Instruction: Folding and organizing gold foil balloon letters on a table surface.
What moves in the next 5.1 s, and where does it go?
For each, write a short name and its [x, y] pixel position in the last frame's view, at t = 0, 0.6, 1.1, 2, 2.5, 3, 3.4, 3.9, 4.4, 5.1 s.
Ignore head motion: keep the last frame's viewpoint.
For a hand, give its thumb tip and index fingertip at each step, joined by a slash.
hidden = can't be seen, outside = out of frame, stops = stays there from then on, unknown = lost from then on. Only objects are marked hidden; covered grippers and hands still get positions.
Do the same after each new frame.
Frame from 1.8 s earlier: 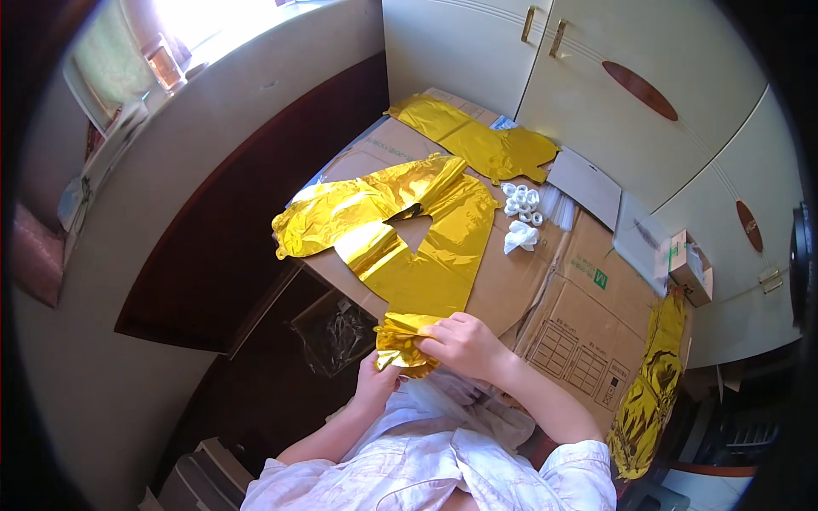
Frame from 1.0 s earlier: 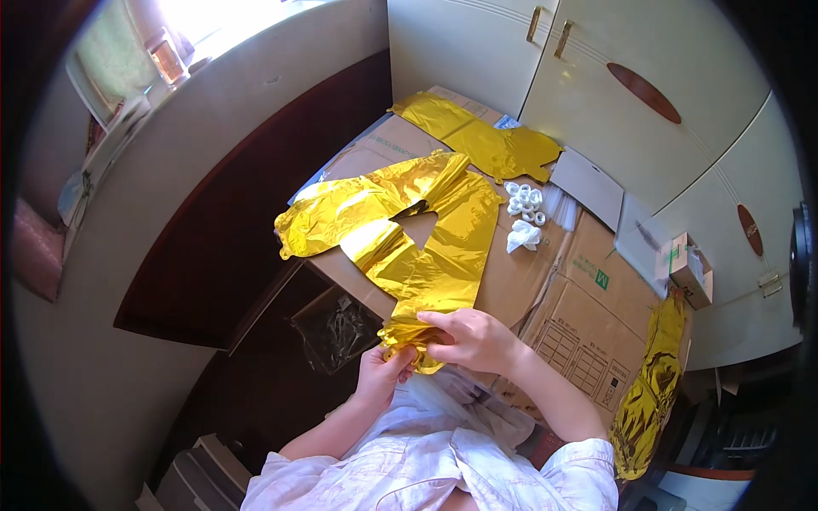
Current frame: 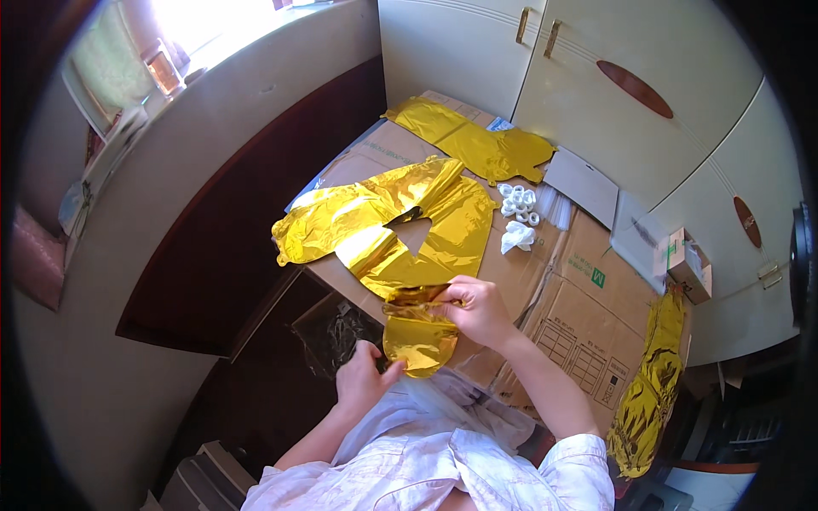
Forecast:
gold foil letter A balloons: [404, 268] [404, 273] [405, 272] [408, 273] [404, 279] [409, 276] [403, 278] [410, 274] [408, 251] [414, 259]
left hand: [401, 361]/[379, 368] [413, 339]/[415, 342] [408, 342]/[409, 344] [391, 370]/[387, 372] [400, 338]/[408, 345] [394, 383]/[398, 387] [375, 358]/[367, 357] [397, 309]/[395, 304] [361, 249]/[362, 235] [373, 260]/[365, 246]
right hand: [435, 307]/[439, 302] [423, 343]/[430, 333] [429, 338]/[431, 332] [435, 265]/[440, 264] [417, 333]/[428, 324] [446, 252]/[448, 254] [432, 315]/[427, 308] [418, 373]/[410, 361] [420, 305]/[434, 265] [456, 231]/[472, 209]

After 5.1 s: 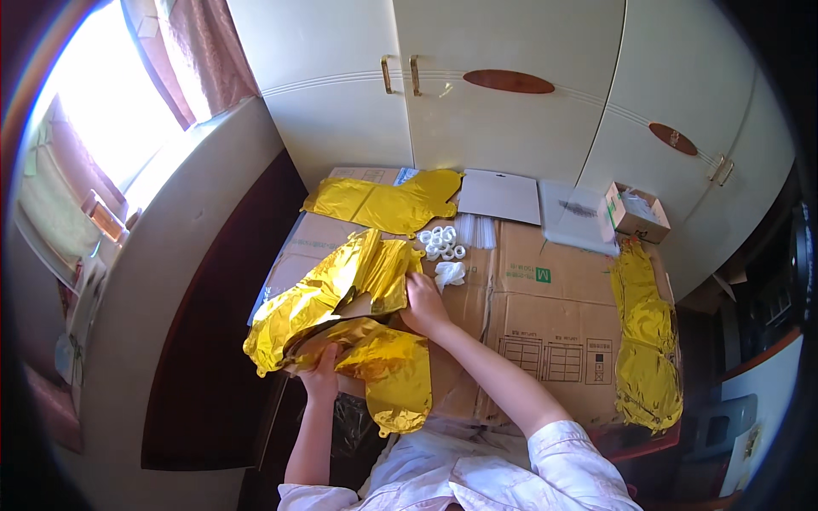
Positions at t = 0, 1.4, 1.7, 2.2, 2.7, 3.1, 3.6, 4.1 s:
gold foil letter A balloons: [364, 332] [373, 334] [370, 334] [361, 341] [361, 328] [362, 330] [348, 328] [341, 332]
left hand: [330, 345]/[319, 336] [337, 353]/[328, 337] [349, 355]/[338, 335] [313, 336]/[316, 331] [271, 322]/[273, 312] [252, 329]/[254, 318] [260, 332]/[265, 319] [284, 346]/[276, 334]
right hand: [390, 294]/[399, 268] [408, 358]/[402, 322] [396, 370]/[386, 359] [422, 384]/[413, 380] [434, 391]/[432, 387] [431, 391]/[432, 385] [376, 303]/[382, 290] [371, 280]/[380, 258]

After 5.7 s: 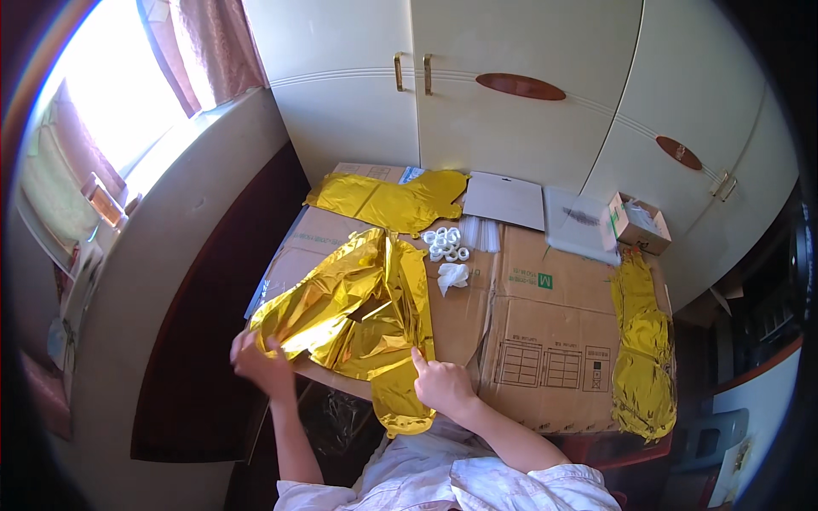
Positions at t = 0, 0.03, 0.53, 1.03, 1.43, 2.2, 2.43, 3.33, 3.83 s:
left hand: [268, 340]/[259, 333] [290, 338]/[285, 329] [384, 270]/[385, 254] [381, 284]/[360, 255] [347, 284]/[343, 285] [311, 315]/[309, 293] [390, 415]/[390, 367] [253, 336]/[241, 322] [353, 265]/[338, 238]
right hand: [424, 378]/[417, 351] [425, 378]/[417, 351] [423, 384]/[418, 357] [383, 390]/[368, 370] [365, 406]/[354, 369] [430, 407]/[422, 401] [407, 392]/[400, 381] [407, 396]/[410, 353] [407, 285]/[412, 263]

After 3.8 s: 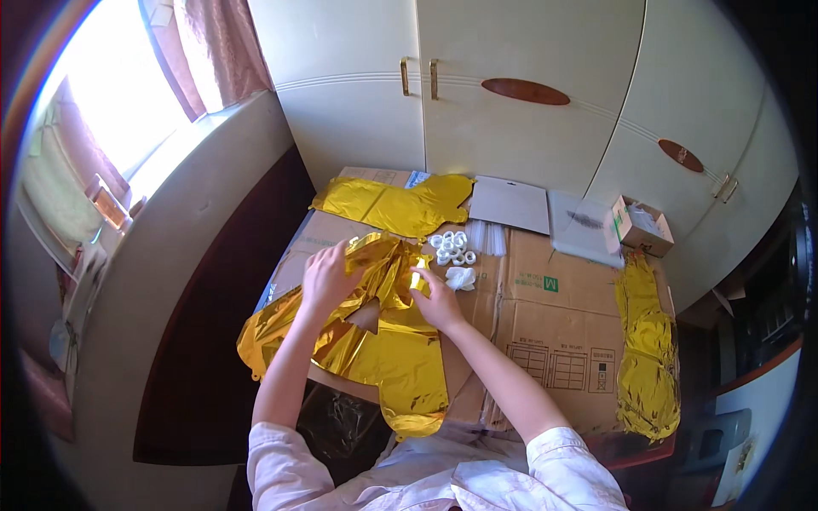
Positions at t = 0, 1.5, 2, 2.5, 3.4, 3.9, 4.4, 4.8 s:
left hand: [358, 270]/[342, 244] [392, 293]/[383, 297] [388, 296]/[385, 301] [341, 270]/[344, 273] [323, 288]/[325, 283] [386, 300]/[379, 304] [320, 276]/[320, 282] [298, 287]/[300, 290]
right hand: [412, 290]/[416, 268] [384, 305]/[391, 308] [381, 305]/[398, 309] [411, 300]/[420, 315] [399, 312]/[404, 317] [382, 310]/[403, 319] [409, 311]/[424, 322] [415, 318]/[430, 306]

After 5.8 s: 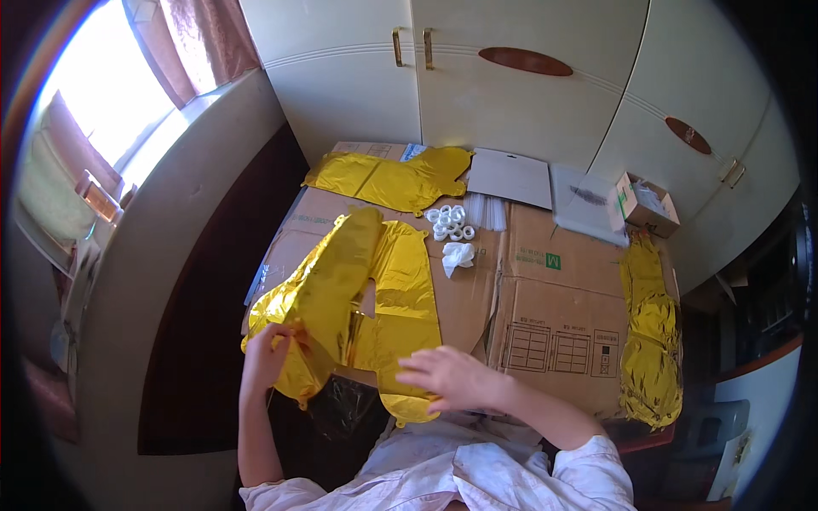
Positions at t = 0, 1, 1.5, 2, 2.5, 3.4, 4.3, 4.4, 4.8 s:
gold foil letter A balloons: [343, 319] [357, 325] [360, 326] [354, 325] [359, 330] [351, 307] [350, 323] stops
left hand: [286, 338]/[286, 332] [402, 404]/[396, 392] [310, 333]/[312, 341] [348, 360]/[349, 360] [325, 332]/[326, 340] [283, 325]/[285, 330] [255, 349]/[247, 346] [279, 349]/[268, 340] [407, 402]/[399, 391]
right hand: [424, 404]/[403, 371] [415, 393]/[416, 381] [420, 390]/[419, 364] [392, 365]/[380, 354] [424, 386]/[425, 386] [391, 317]/[400, 290] [416, 375]/[396, 335] [439, 402]/[412, 374] [421, 391]/[419, 387]

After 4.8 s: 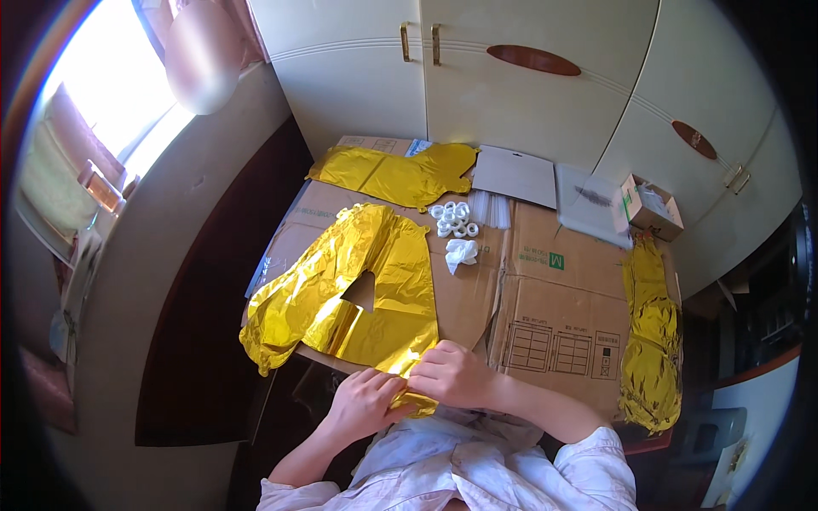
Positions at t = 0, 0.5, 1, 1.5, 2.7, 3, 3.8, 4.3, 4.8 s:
left hand: [408, 398]/[400, 388] [330, 343]/[324, 345] [253, 314]/[256, 315] [331, 360]/[323, 343] [332, 333]/[335, 336] [299, 323]/[301, 326] [359, 351]/[361, 354] [277, 282]/[279, 285] [267, 282]/[269, 284]
right hand: [422, 388]/[421, 385] [407, 347]/[398, 297] [393, 310]/[404, 252] [436, 404]/[408, 366] [430, 390]/[428, 384] [423, 397]/[429, 385] [402, 385]/[401, 375] [423, 399]/[423, 393] [398, 320]/[403, 290]

